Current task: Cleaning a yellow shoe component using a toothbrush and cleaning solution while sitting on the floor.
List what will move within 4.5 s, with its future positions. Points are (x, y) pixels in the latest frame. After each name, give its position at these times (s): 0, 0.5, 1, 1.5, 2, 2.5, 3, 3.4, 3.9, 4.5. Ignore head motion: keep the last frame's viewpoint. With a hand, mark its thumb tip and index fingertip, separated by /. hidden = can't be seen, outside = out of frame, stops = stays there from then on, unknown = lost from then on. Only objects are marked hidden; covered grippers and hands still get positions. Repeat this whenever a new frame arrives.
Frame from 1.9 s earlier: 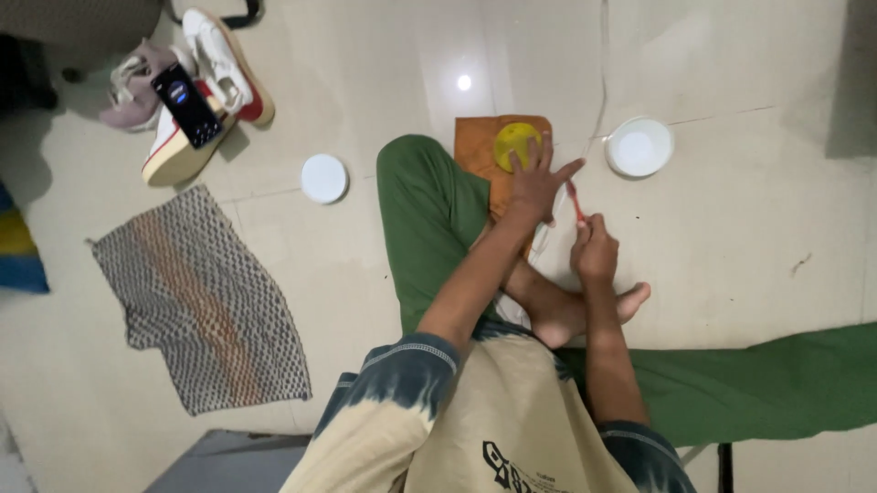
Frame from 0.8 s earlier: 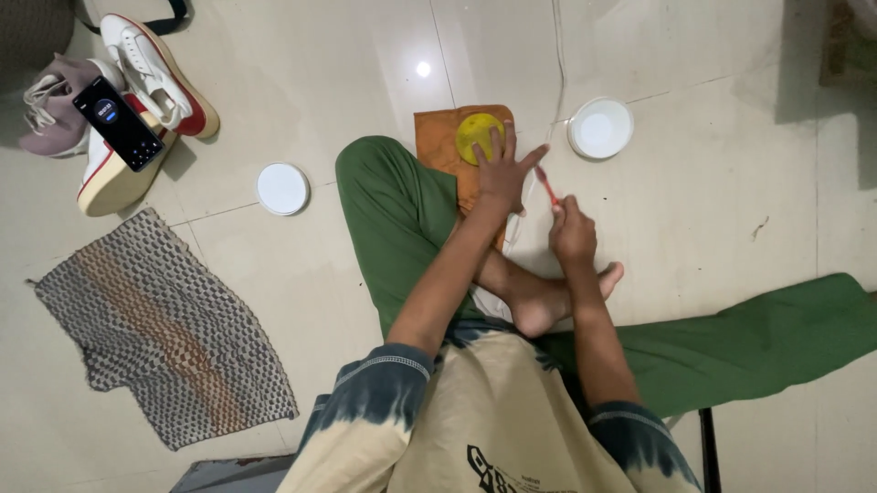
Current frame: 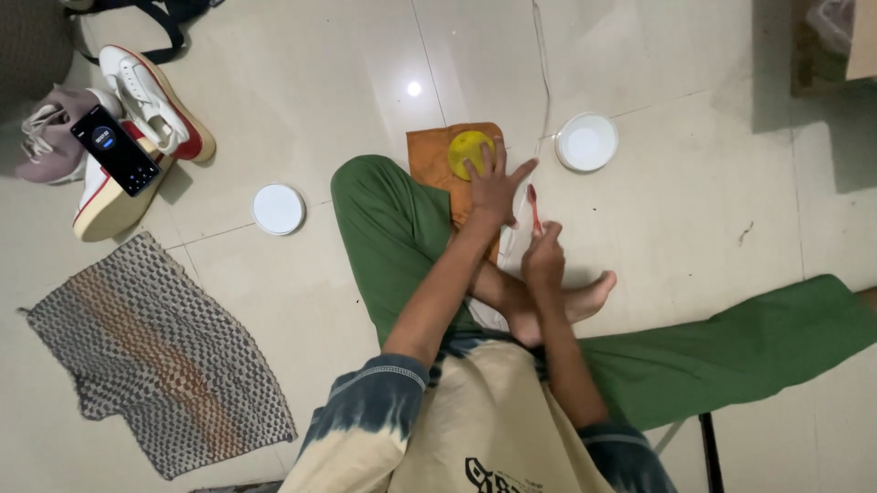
right hand: (539, 229)/(544, 228) (531, 255)/(535, 233) (528, 247)/(530, 227) (533, 251)/(537, 232) (538, 240)/(540, 222) (538, 255)/(536, 236) (537, 236)/(534, 219) (535, 242)/(533, 224) (533, 247)/(534, 230) (544, 227)/(543, 209)

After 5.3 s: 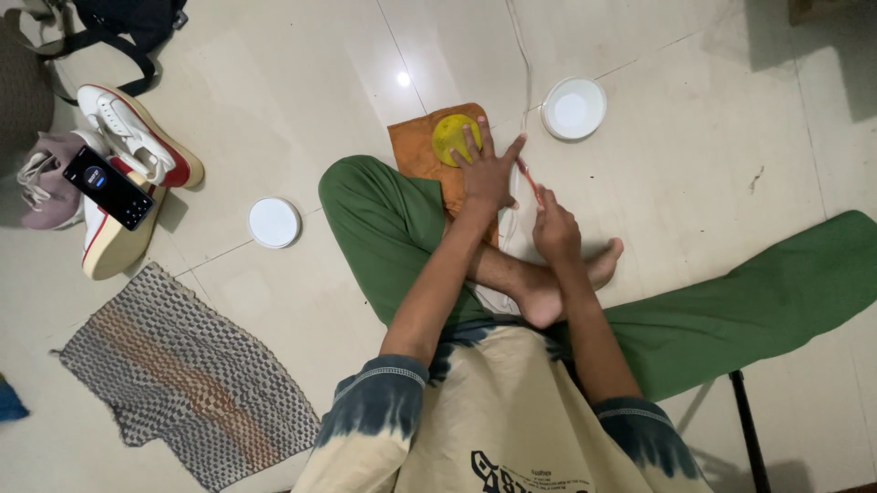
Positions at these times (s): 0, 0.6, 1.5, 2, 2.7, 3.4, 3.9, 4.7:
right hand: (542, 207)/(538, 188) (549, 201)/(541, 182) (547, 224)/(539, 204) (543, 211)/(537, 195) (543, 212)/(537, 196) (548, 216)/(544, 204) (550, 192)/(544, 189) (551, 189)/(546, 183)

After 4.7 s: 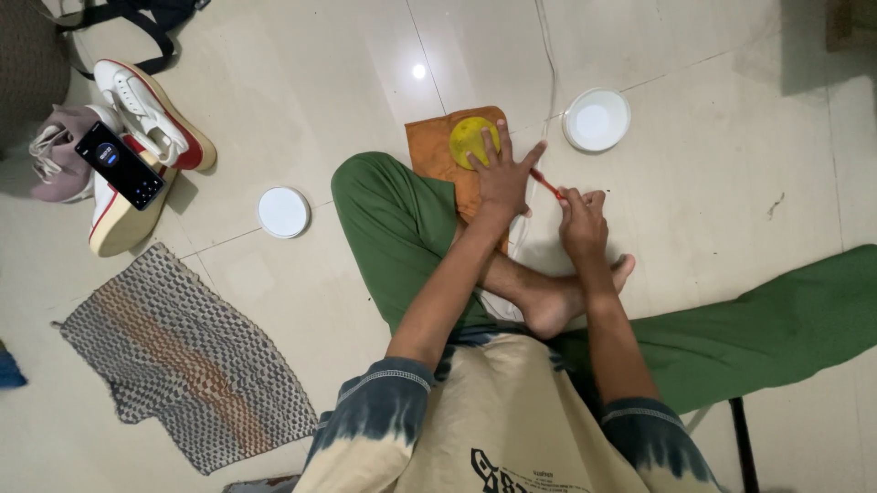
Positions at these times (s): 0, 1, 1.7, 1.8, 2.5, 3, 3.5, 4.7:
right hand: (564, 198)/(560, 192) (570, 210)/(564, 206) (567, 214)/(573, 217) (567, 208)/(573, 210) (570, 210)/(573, 215) (566, 213)/(571, 216) (565, 196)/(569, 198) (566, 206)/(571, 209)

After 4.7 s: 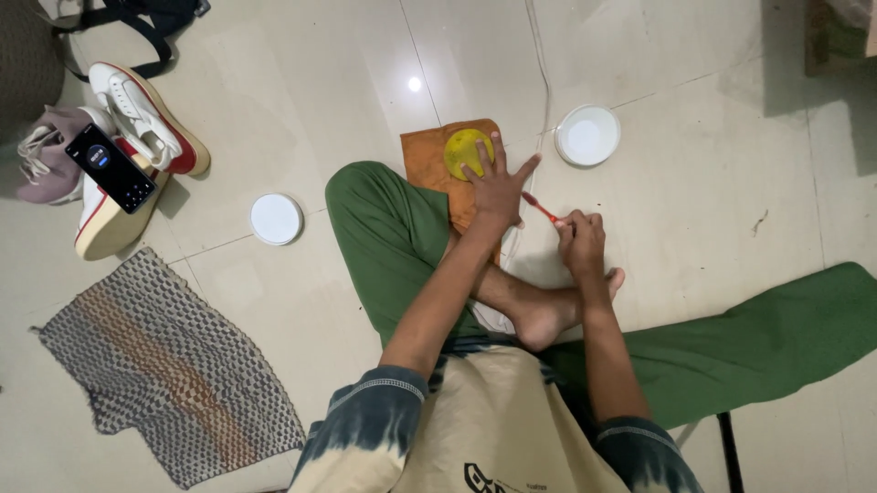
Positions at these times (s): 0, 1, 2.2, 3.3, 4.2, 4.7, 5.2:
red toothbrush: (545, 212) (546, 219) (552, 193) (544, 230) (544, 218) (551, 226) (545, 215)
right hand: (559, 221)/(563, 224) (559, 228)/(564, 231) (560, 203)/(564, 209) (555, 240)/(558, 246) (555, 228)/(559, 231) (562, 238)/(565, 243) (556, 224)/(562, 227)

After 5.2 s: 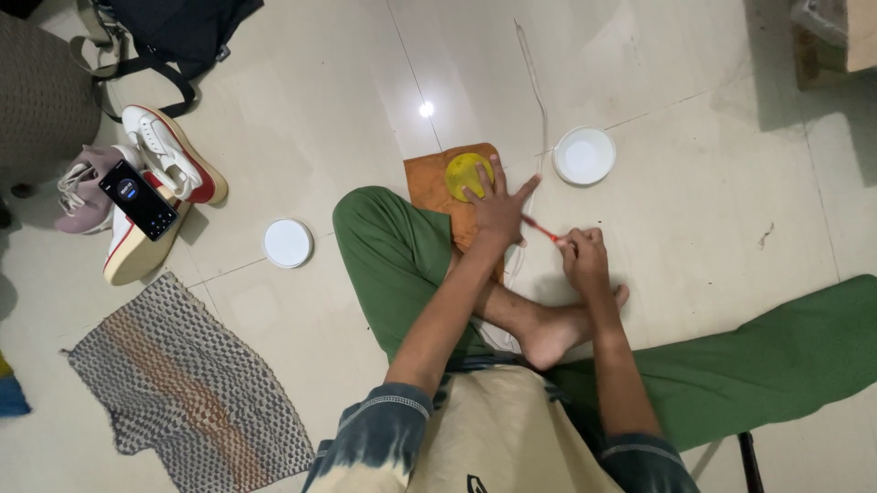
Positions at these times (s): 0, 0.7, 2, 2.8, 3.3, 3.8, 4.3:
right hand: (558, 241)/(564, 244) (559, 232)/(564, 237) (561, 226)/(566, 229) (562, 232)/(565, 236) (562, 230)/(566, 233) (558, 252)/(561, 255) (556, 261)/(555, 268)

